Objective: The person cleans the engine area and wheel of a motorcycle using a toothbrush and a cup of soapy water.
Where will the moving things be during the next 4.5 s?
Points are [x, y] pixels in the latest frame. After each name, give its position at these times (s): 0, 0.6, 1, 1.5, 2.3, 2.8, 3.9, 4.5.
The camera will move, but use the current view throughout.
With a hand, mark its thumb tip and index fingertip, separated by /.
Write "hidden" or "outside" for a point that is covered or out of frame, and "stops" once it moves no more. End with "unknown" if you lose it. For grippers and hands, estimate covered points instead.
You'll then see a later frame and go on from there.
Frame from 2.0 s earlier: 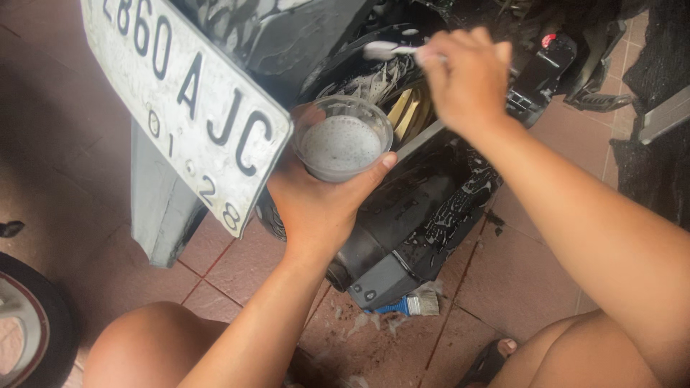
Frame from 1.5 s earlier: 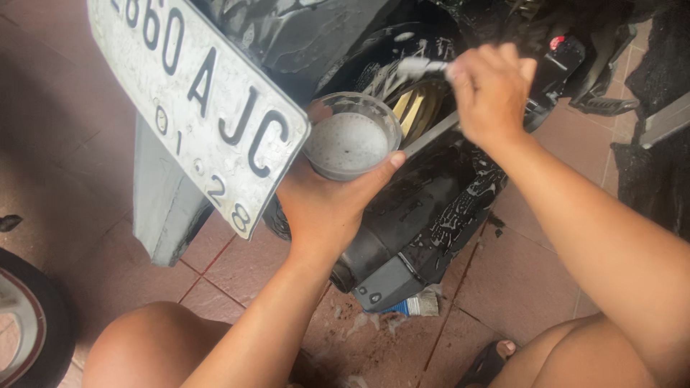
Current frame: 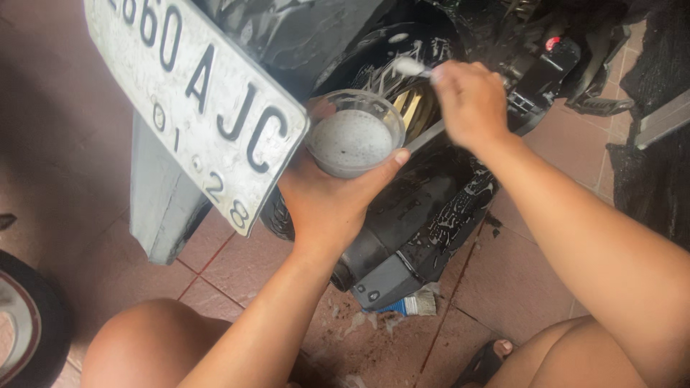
white and purple toothbrush: [436, 74] [431, 75] [421, 94] [412, 83] [440, 67] [440, 90] [447, 79] [460, 76]
right hand: [433, 75]/[436, 88] [423, 87]/[430, 95] [409, 87]/[417, 90] [409, 89]/[429, 99] [434, 63]/[440, 88] [450, 77]/[452, 107] [459, 67]/[458, 110] [447, 76]/[446, 101]

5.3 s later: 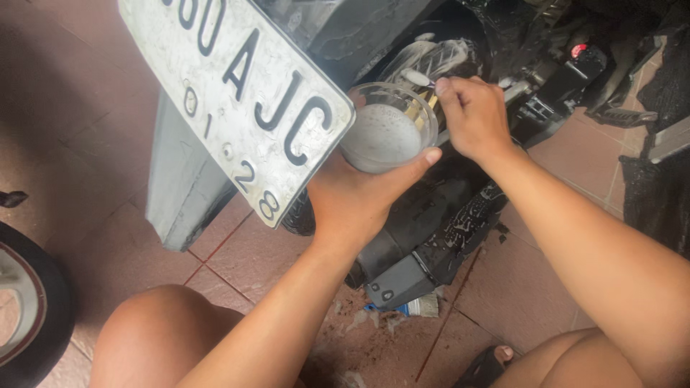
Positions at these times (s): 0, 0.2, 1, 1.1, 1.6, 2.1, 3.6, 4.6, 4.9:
white and purple toothbrush: [442, 86] [451, 77] [476, 55] [475, 49] [447, 61] [467, 71] [430, 88] [439, 108] [414, 138]
left hand: [431, 156]/[354, 101] [428, 155]/[349, 101] [419, 151]/[349, 105] [423, 154]/[351, 107] [429, 157]/[358, 108] [414, 153]/[356, 120] [419, 151]/[358, 110] [429, 157]/[361, 118] [437, 160]/[374, 120]
right hand: [454, 70]/[451, 96] [465, 63]/[464, 103] [457, 57]/[459, 82] [449, 47]/[461, 82] [419, 66]/[444, 103] [466, 60]/[466, 106] [418, 78]/[434, 83] [422, 137]/[448, 107] [433, 150]/[411, 139]

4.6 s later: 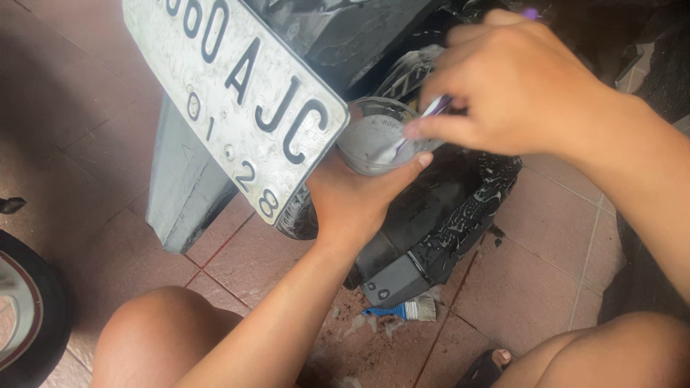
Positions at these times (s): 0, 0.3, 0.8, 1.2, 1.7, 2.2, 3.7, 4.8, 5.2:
clear plastic cup of soapy water: [379, 136] [381, 139] [384, 126] [379, 122] [390, 124] [382, 128] [384, 129] [375, 126] [375, 126]
white and purple toothbrush: [433, 110] [410, 139] [485, 86] [443, 105] [444, 109] [440, 100] [438, 106] [452, 62] [453, 45]
left hand: [425, 157]/[359, 120] [433, 160]/[372, 122] [431, 145]/[371, 116] [430, 141]/[370, 105] [439, 145]/[359, 98] [429, 151]/[356, 108] [428, 149]/[360, 109] [414, 145]/[358, 123] [413, 148]/[362, 125]
right hand: [418, 138]/[442, 109] [428, 150]/[407, 140] [506, 106]/[486, 88] [434, 84]/[436, 103] [433, 91]/[430, 95] [442, 81]/[446, 113] [429, 86]/[440, 108] [421, 71]/[455, 61] [427, 52]/[456, 45]

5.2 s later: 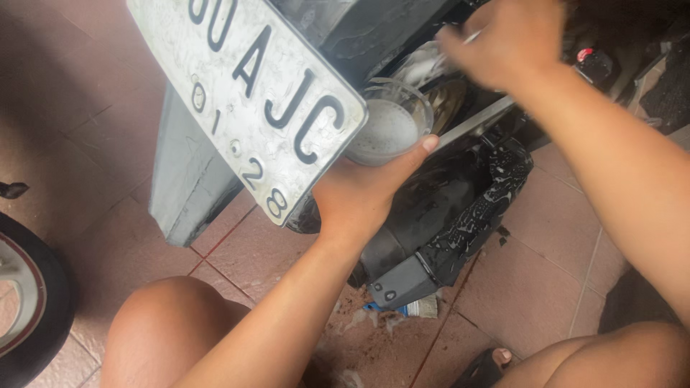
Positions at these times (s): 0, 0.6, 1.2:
white and purple toothbrush: [470, 39] [466, 48] [456, 64]
left hand: [427, 145]/[374, 120] [427, 149]/[372, 122] [441, 146]/[368, 101]
right hand: [443, 46]/[474, 39] [453, 48]/[465, 49] [461, 45]/[471, 48]

